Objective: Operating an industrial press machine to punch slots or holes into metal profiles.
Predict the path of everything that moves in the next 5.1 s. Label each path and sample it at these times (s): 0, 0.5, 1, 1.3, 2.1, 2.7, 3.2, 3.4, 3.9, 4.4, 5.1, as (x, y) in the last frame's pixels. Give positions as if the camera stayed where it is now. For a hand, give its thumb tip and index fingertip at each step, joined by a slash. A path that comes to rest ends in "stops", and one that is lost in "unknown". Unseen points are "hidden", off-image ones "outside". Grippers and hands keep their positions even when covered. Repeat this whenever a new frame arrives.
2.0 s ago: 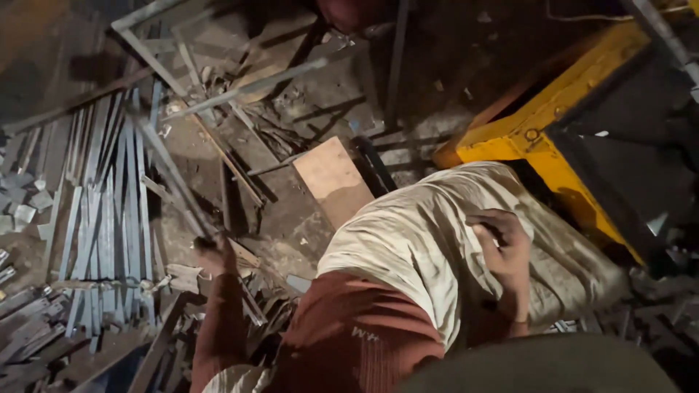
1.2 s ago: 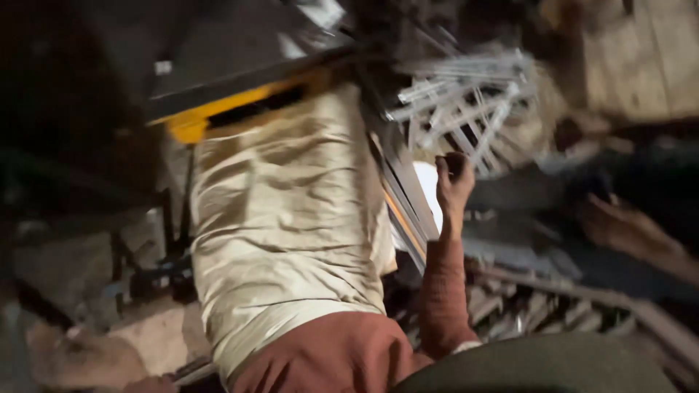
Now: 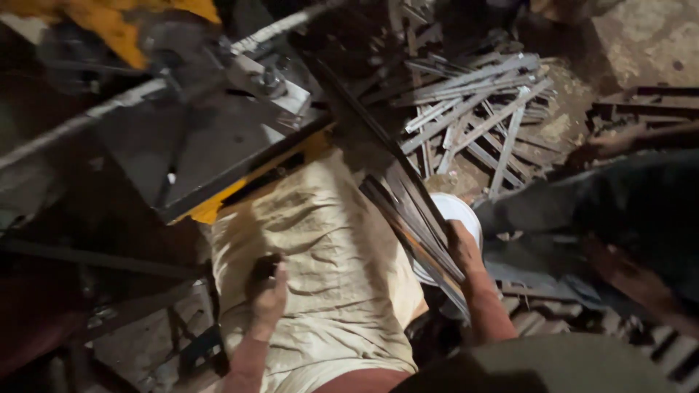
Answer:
long steel angle bar: (395, 164) (252, 261) (25, 221) (12, 201) (18, 194) (13, 193) (10, 199) (13, 199) (20, 190) (53, 182) (59, 179)
left hand: (281, 268)/(280, 260) (281, 264)/(282, 247) (57, 203)/(59, 203) (35, 187)/(51, 191) (26, 187)/(26, 181) (30, 183)/(41, 185) (26, 186)/(36, 187) (32, 185)/(44, 188) (31, 175)/(39, 176) (90, 160)/(96, 160) (88, 159)/(94, 159)
right hand: (447, 232)/(445, 225) (310, 262)/(290, 243) (217, 148)/(191, 118) (195, 154)/(184, 114) (194, 157)/(184, 116) (193, 159)/(183, 114) (194, 162)/(184, 117) (196, 161)/(186, 115) (197, 159)/(186, 113) (220, 134)/(224, 86) (228, 131)/(224, 89)

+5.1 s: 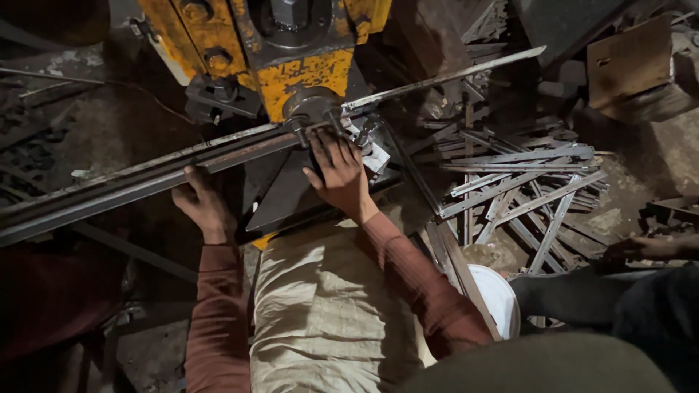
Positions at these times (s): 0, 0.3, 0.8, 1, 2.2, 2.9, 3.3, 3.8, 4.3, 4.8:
long steel angle bar: (166, 181) (166, 180) (160, 176) (163, 177) (166, 174) (207, 162) (241, 158) (266, 157) (265, 150) (268, 143)
left hand: (188, 169)/(191, 170) (190, 166)/(193, 166) (184, 163)/(194, 171) (182, 163)/(195, 185) (193, 155)/(208, 167) (211, 158)/(218, 163) (250, 158)/(254, 162) (219, 168)/(231, 173) (230, 160)/(228, 159) (232, 154)/(230, 158)
right hand: (305, 168)/(313, 134) (304, 167)/(312, 134) (305, 166)/(313, 132) (304, 166)/(312, 131) (310, 165)/(314, 131) (332, 168)/(341, 137) (388, 110)/(392, 110) (404, 103)/(406, 101) (401, 104)/(402, 99) (373, 111)/(375, 103)

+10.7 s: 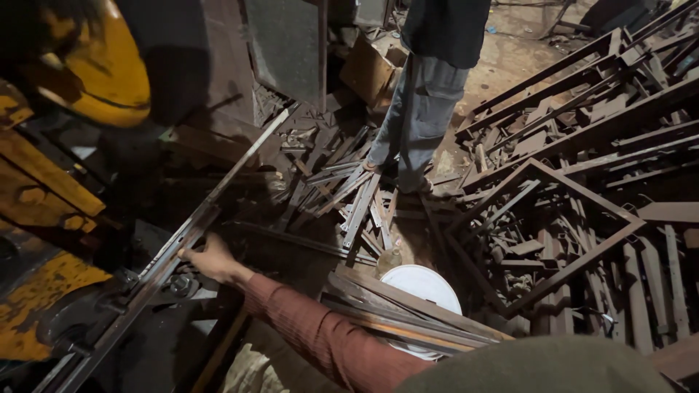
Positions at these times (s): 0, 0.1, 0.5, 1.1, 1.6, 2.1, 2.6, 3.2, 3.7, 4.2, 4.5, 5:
long steel angle bar: (122, 322) (120, 329) (112, 339) (123, 297) (163, 241) (151, 247) (153, 244) (153, 247) (152, 250) stops
right hand: (179, 251)/(194, 238) (176, 252)/(185, 238) (180, 237)/(185, 231) (198, 199)/(200, 194) (232, 158)/(235, 154) (168, 225)/(174, 226) (173, 224)/(177, 224) (174, 219)/(179, 216) (176, 219)/(180, 219) (175, 220)/(179, 222) stops

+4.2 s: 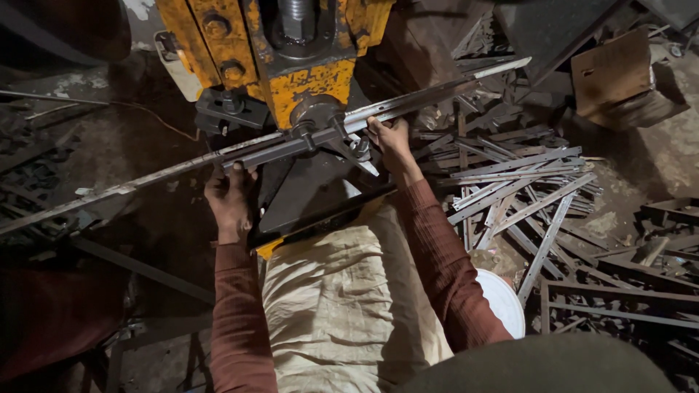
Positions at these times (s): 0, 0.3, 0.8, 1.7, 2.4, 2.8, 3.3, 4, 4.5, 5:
long steel angle bar: (347, 126) (346, 126) (346, 126) (347, 126) (348, 127) (372, 122) (406, 110) (405, 107) stops
left hand: (237, 162)/(240, 159) (236, 163)/(239, 159) (234, 164)/(239, 161) (232, 168)/(218, 165) (238, 166)/(220, 161) (268, 175)/(252, 175) (317, 178)/(307, 147) (317, 173)/(307, 142) stops
right hand: (371, 116)/(372, 119) (371, 117)/(372, 118) (371, 116)/(370, 117) (369, 118)/(374, 116) (372, 120)/(376, 115) (388, 112)/(385, 110) (421, 103)/(435, 96) (417, 96)/(432, 88) (415, 94)/(430, 81) (417, 94)/(433, 87)

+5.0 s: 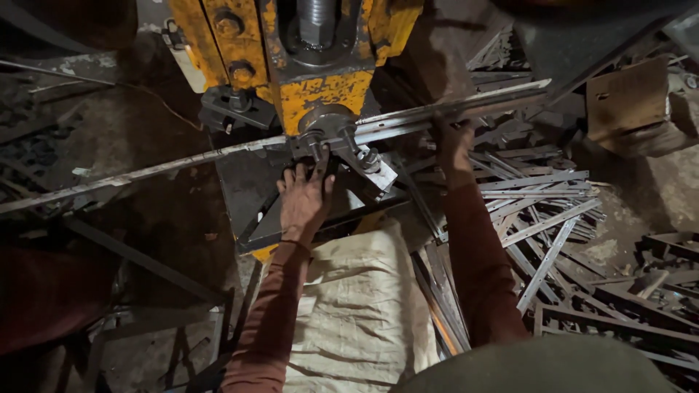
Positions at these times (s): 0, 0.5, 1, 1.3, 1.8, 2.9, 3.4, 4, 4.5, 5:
long steel angle bar: (424, 121) (429, 123) (428, 118) (426, 117) (431, 121) (201, 264) (147, 211) (144, 204) (139, 205) (138, 204)
left hand: (331, 179)/(325, 148) (331, 180)/(326, 151) (330, 174)/(324, 145) (329, 174)/(323, 144) (333, 177)/(330, 151) (263, 223)/(252, 207) (220, 181)/(214, 175) (224, 179)/(187, 172) (220, 182)/(174, 179) (217, 183)/(172, 179)
right hand: (438, 113)/(455, 108) (443, 115)/(463, 105) (442, 113)/(445, 112) (439, 108)/(445, 105) (445, 110)/(449, 113) (252, 298)/(232, 262) (287, 216)/(301, 175) (290, 216)/(299, 180) (293, 211)/(297, 180) (293, 210)/(297, 178)

